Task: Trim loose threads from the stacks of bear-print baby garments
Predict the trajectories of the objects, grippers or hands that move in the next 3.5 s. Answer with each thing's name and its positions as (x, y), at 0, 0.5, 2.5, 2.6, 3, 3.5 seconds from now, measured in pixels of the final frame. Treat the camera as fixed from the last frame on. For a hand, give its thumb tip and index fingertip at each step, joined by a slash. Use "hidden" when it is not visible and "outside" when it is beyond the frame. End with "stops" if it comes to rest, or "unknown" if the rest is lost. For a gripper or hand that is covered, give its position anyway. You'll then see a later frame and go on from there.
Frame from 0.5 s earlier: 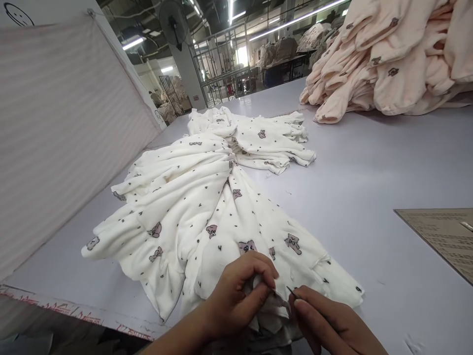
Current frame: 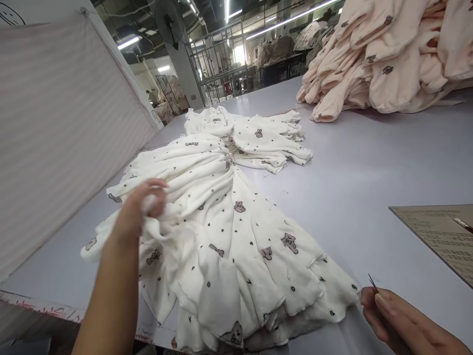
green-handled thread snips: hidden (347, 285) hidden (314, 285) (319, 293) (340, 295)
white bear-print baby garment: (198, 197) (187, 186) hidden hidden hidden hidden
white bear-print baby garment: (248, 225) (246, 218) (227, 210) (227, 211) (234, 208) (238, 200)
left hand: (154, 187)/(165, 191) (205, 234)/(207, 241) (290, 254)/(283, 261) (289, 252)/(284, 264) (288, 258)/(287, 273) (303, 274)/(291, 273)

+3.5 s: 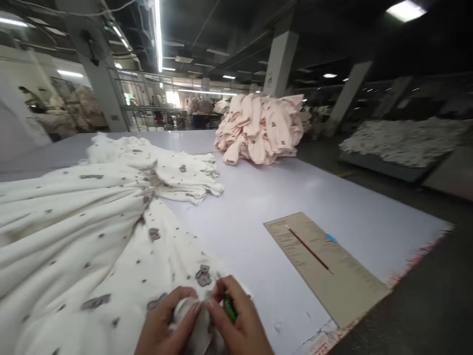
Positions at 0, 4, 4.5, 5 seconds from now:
green-handled thread snips: (228, 306) (236, 273) (252, 278) (241, 305)
white bear-print baby garment: hidden (159, 246) (152, 252) (144, 245)
left hand: (203, 300)/(197, 305) (191, 348)/(186, 304) (220, 307)/(213, 287) (180, 286)/(176, 292)
right hand: (210, 302)/(212, 299) (225, 274)/(225, 274) (242, 281)/(241, 279) (217, 297)/(224, 277)

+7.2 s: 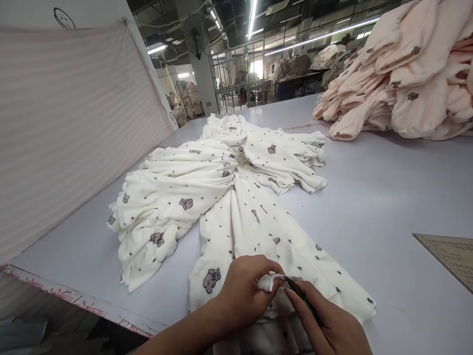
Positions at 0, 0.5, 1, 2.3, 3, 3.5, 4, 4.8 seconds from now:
green-handled thread snips: hidden hidden (378, 311) (322, 280) (307, 291) (303, 289) (302, 290) (459, 327)
white bear-print baby garment: (248, 219) (206, 195) (192, 189) (192, 189) (192, 189) (192, 189) (192, 189) hidden
white bear-print baby garment: hidden (260, 222) (252, 214) (251, 212) (252, 211) (252, 212) (251, 213) (199, 201)
left hand: (285, 280)/(287, 281) (163, 172)/(181, 187) (304, 261)/(305, 266) (280, 257)/(267, 264) (287, 266)/(278, 265) (287, 268)/(282, 267) (288, 274)/(283, 274) (153, 174)/(174, 186)

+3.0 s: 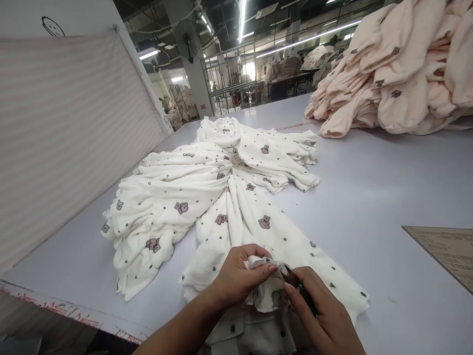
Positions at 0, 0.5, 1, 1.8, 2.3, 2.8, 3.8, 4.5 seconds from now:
green-handled thread snips: (299, 288) (296, 286) (295, 288) (443, 314) (406, 309) (315, 294) (306, 293) (301, 290)
white bear-print baby garment: (245, 212) (245, 213) (245, 214) (194, 204) stops
white bear-print baby garment: hidden hidden hidden (256, 224) (252, 221) (249, 217) (235, 221) (236, 221)
left hand: (279, 264)/(271, 264) (279, 266)/(275, 266) (280, 272)/(276, 272) (144, 180)/(167, 191) (329, 299)/(328, 289) (286, 279)/(293, 285) (282, 271)/(277, 276) (283, 273)/(279, 276)
right hand: (289, 283)/(286, 289) (287, 284)/(286, 291) (289, 289)/(287, 293) (412, 308)/(408, 310) (388, 305)/(382, 305) (298, 285)/(296, 271) (286, 282)/(288, 289) (289, 291)/(287, 290)

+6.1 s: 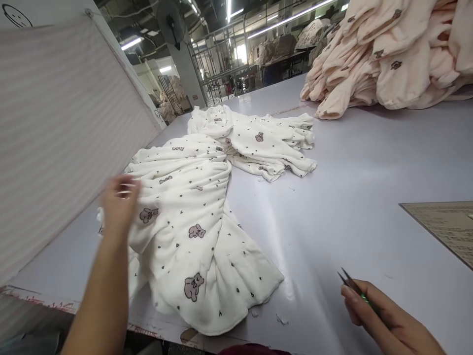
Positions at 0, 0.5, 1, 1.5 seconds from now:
white bear-print baby garment: (194, 192) (182, 184) stops
white bear-print baby garment: (238, 251) (214, 233) (218, 232) (208, 227)
left hand: (162, 193)/(172, 194) (211, 238)/(217, 240) (200, 239)/(202, 239) (231, 272)/(231, 239)

